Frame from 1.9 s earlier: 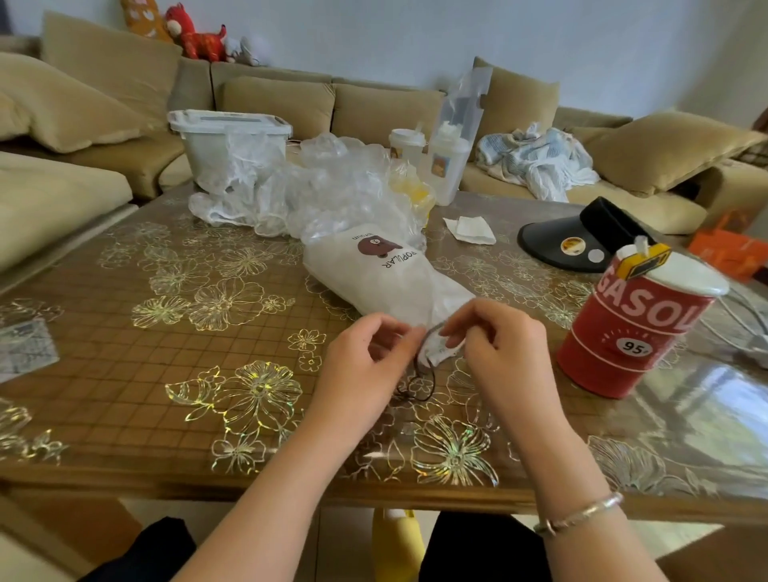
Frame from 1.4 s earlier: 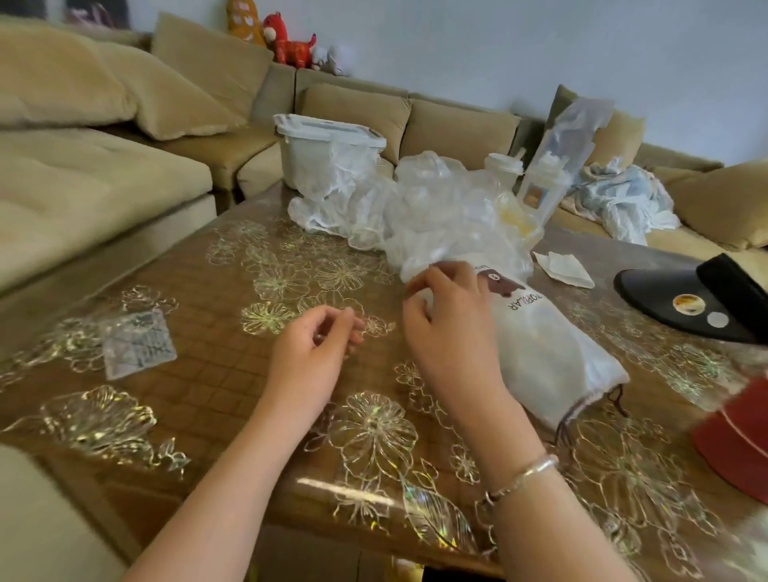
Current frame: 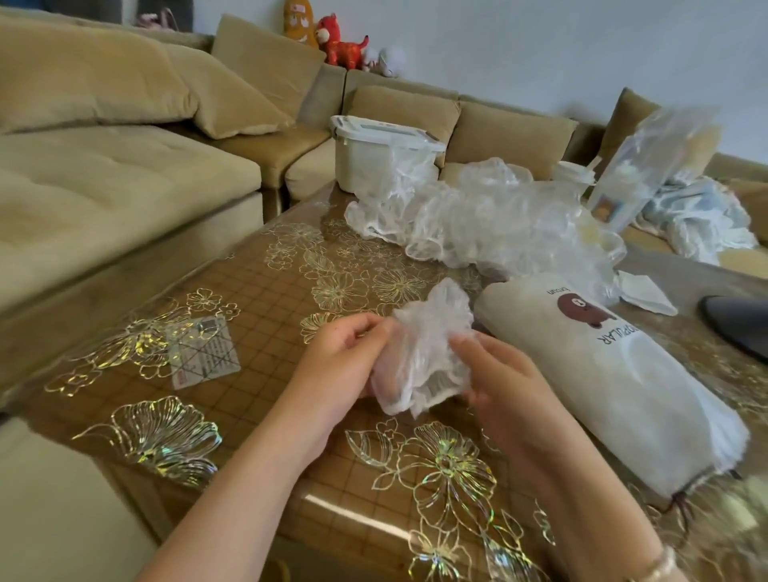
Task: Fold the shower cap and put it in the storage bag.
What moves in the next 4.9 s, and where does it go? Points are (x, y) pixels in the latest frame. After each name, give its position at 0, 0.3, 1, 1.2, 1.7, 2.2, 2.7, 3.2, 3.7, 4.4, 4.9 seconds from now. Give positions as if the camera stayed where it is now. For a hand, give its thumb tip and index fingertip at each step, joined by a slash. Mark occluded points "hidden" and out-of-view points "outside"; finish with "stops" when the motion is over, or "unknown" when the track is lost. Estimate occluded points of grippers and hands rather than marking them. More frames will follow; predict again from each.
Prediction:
clear plastic shower cap: (422, 348) (441, 364) (414, 353) (400, 371) (429, 325) (427, 330) (401, 337) (392, 379) (385, 373) (387, 377) (394, 361)
left hand: (393, 322)/(411, 335) (433, 305)/(432, 329) (363, 292)/(379, 312) (355, 287)/(385, 321) (360, 312)/(365, 316) (367, 287)/(403, 308) (371, 319)/(356, 316) (319, 316)/(313, 356) (391, 381)/(386, 317) (381, 431)/(369, 379) (350, 365)/(351, 379)
right hand: (443, 336)/(423, 337) (455, 347)/(439, 341) (469, 327)/(434, 325) (437, 354)/(420, 358) (487, 326)/(462, 327) (479, 326)/(460, 321) (465, 339)/(440, 327) (457, 363)/(474, 344) (405, 382)/(410, 325) (436, 424)/(421, 399) (425, 421)/(441, 387)

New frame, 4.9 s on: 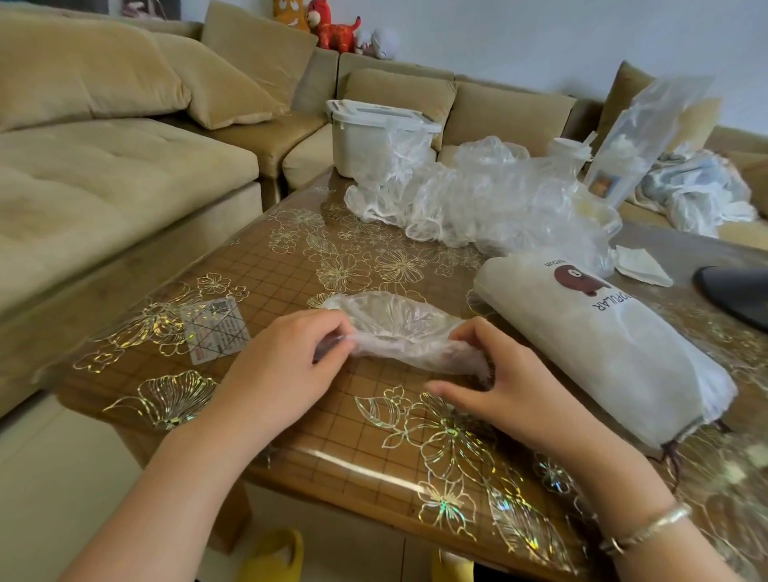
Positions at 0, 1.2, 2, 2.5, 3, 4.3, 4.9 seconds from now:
clear plastic shower cap: (398, 331) (387, 344) (385, 346) (377, 347) (393, 320) (374, 336) (398, 333)
left hand: (357, 337)/(358, 350) (326, 294)/(317, 278) (391, 339)/(381, 299) (321, 313)/(310, 297) (303, 300)/(317, 302) (341, 323)/(324, 284) (368, 324)/(397, 314)
right hand: (429, 385)/(443, 354) (453, 321)/(448, 309) (399, 349)/(403, 308) (428, 344)/(446, 327) (445, 312)/(438, 306) (430, 350)/(425, 287) (429, 367)/(414, 363)

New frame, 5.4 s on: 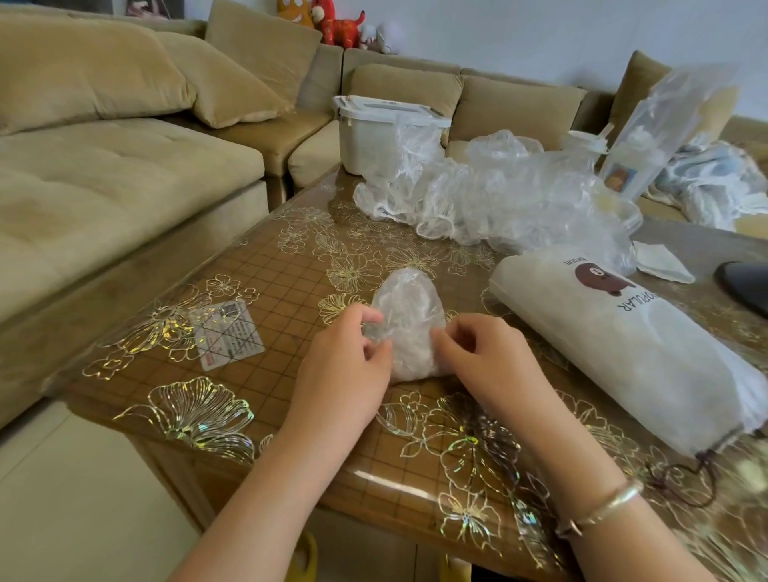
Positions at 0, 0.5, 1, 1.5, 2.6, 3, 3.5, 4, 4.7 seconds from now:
clear plastic shower cap: (408, 326) (407, 334) (411, 329) (414, 349) (461, 317) (601, 341) outside (664, 403) hidden
white drawstring storage bag with bear print: (632, 343) (632, 343) (632, 343) (632, 343) (632, 343) (632, 343) (603, 322) (581, 311) (589, 315)
left hand: (389, 335)/(386, 313) (378, 326)/(383, 309) (435, 366)/(422, 335) (388, 315)/(393, 311) (446, 306)/(435, 282) (585, 311)/(558, 291) (736, 416)/(720, 410) (668, 381)/(666, 392) (667, 414)/(674, 409)
right hand: (431, 326)/(440, 351) (419, 389)/(399, 353) (427, 360)/(413, 353) (435, 324)/(436, 351) (490, 288)/(485, 301) (601, 347)/(626, 297) outside (643, 408)/(621, 408) (738, 436)/(674, 397)

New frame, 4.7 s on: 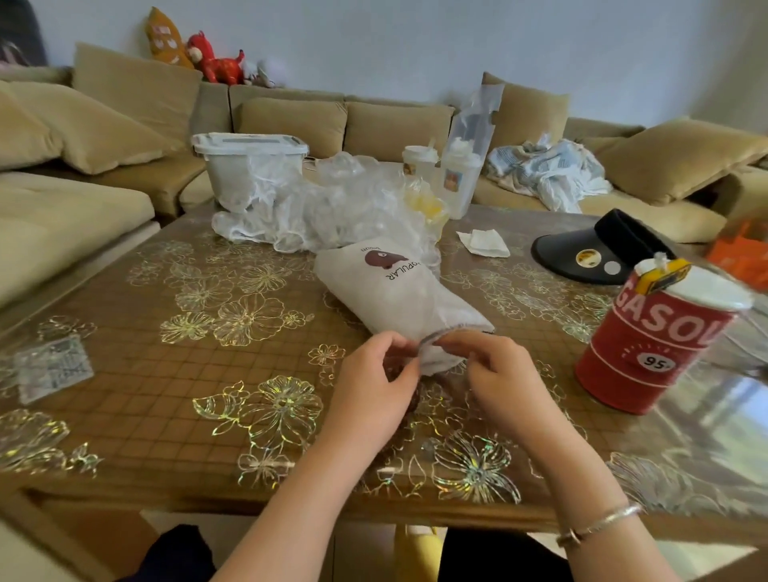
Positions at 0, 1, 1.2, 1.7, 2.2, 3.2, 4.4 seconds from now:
clear plastic shower cap: hidden (284, 225) (284, 225) (237, 237) (246, 311) (258, 318) (245, 339)
left hand: (422, 354)/(426, 350) (216, 288)/(233, 281) (192, 282)/(208, 272) (192, 275)/(187, 262) (226, 302)/(233, 299) (171, 287)/(188, 306) (159, 299)/(167, 325)
right hand: (473, 360)/(427, 341) (284, 254)/(285, 246) (275, 271)/(278, 264) (258, 241)/(247, 232) (270, 299)/(248, 304) (299, 271)/(298, 284) (293, 289)/(304, 297)

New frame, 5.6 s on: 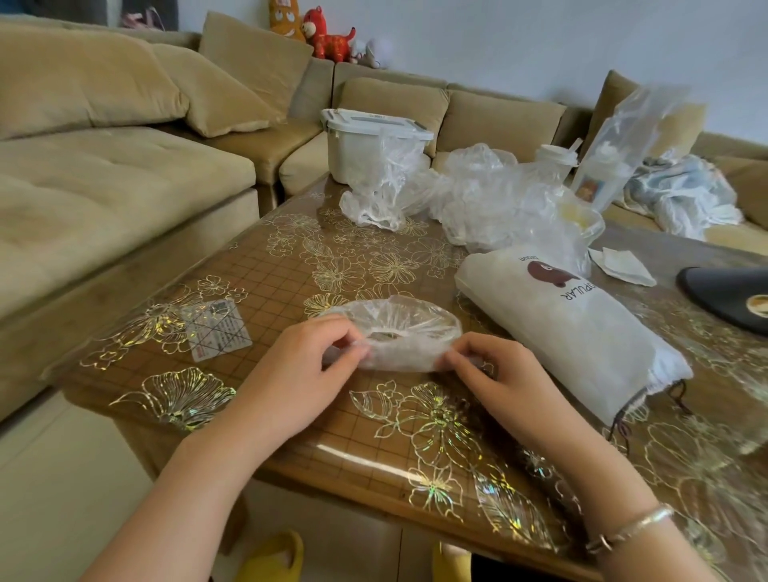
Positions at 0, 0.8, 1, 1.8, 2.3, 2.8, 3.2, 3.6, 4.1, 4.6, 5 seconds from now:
clear plastic shower cap: (394, 335) (391, 354) (388, 351) (401, 352) (403, 355) (408, 320) (395, 363) (386, 308) (386, 348) (388, 326) (376, 327)
left hand: (367, 344)/(368, 362) (344, 303)/(328, 332) (336, 298)/(319, 307) (396, 341)/(396, 302) (376, 320)/(381, 294) (381, 273)/(383, 299) (402, 327)/(398, 290) (362, 299)/(355, 271) (380, 323)/(389, 315) (389, 324)/(374, 304) (356, 321)/(358, 304)
right hand: (444, 354)/(435, 367) (433, 323)/(444, 338) (430, 320)/(444, 336) (409, 340)/(407, 307) (430, 333)/(449, 325) (430, 315)/(441, 303) (446, 282)/(431, 275) (393, 366)/(407, 283) (396, 381)/(392, 374) (399, 323)/(415, 311) (392, 329)/(378, 326)

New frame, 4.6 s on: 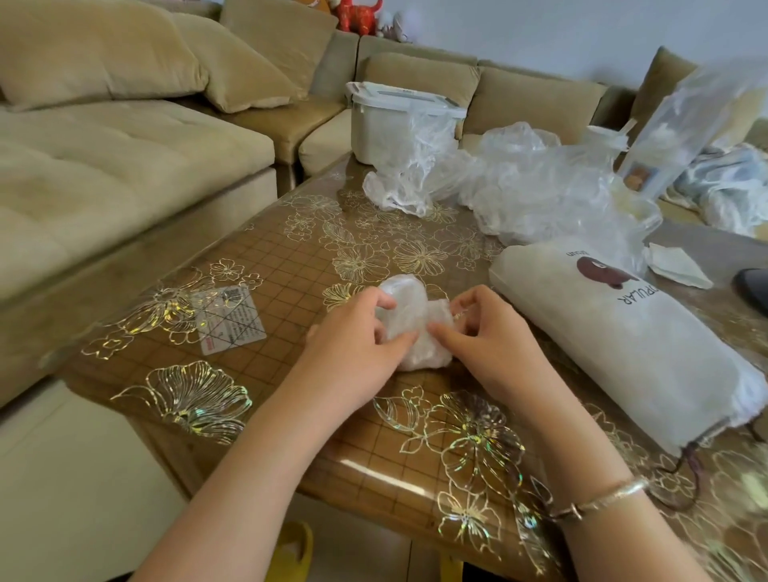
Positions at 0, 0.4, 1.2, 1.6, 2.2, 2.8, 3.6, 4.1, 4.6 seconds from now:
clear plastic shower cap: (415, 324) (402, 324) (403, 334) (392, 332) (408, 332) (427, 311) outside (635, 396) (648, 430)
white drawstring storage bag with bear print: (634, 334) (634, 334) (634, 334) (634, 334) (634, 334) (634, 334) (645, 330) (605, 318) (607, 323)
left hand: (418, 323)/(400, 299) (380, 317)/(382, 298) (436, 322)/(410, 308) (365, 307)/(373, 315) (402, 322)/(392, 284) (420, 293)/(395, 267) (742, 446)/(698, 411) (670, 386)/(656, 412) (643, 401)/(646, 417)
right hand: (427, 321)/(446, 309) (419, 328)/(405, 323) (415, 348)/(420, 359) (415, 313)/(420, 305) (414, 320)/(420, 301) (451, 303)/(460, 297) outside (629, 409)/(597, 400) (684, 454)/(611, 394)

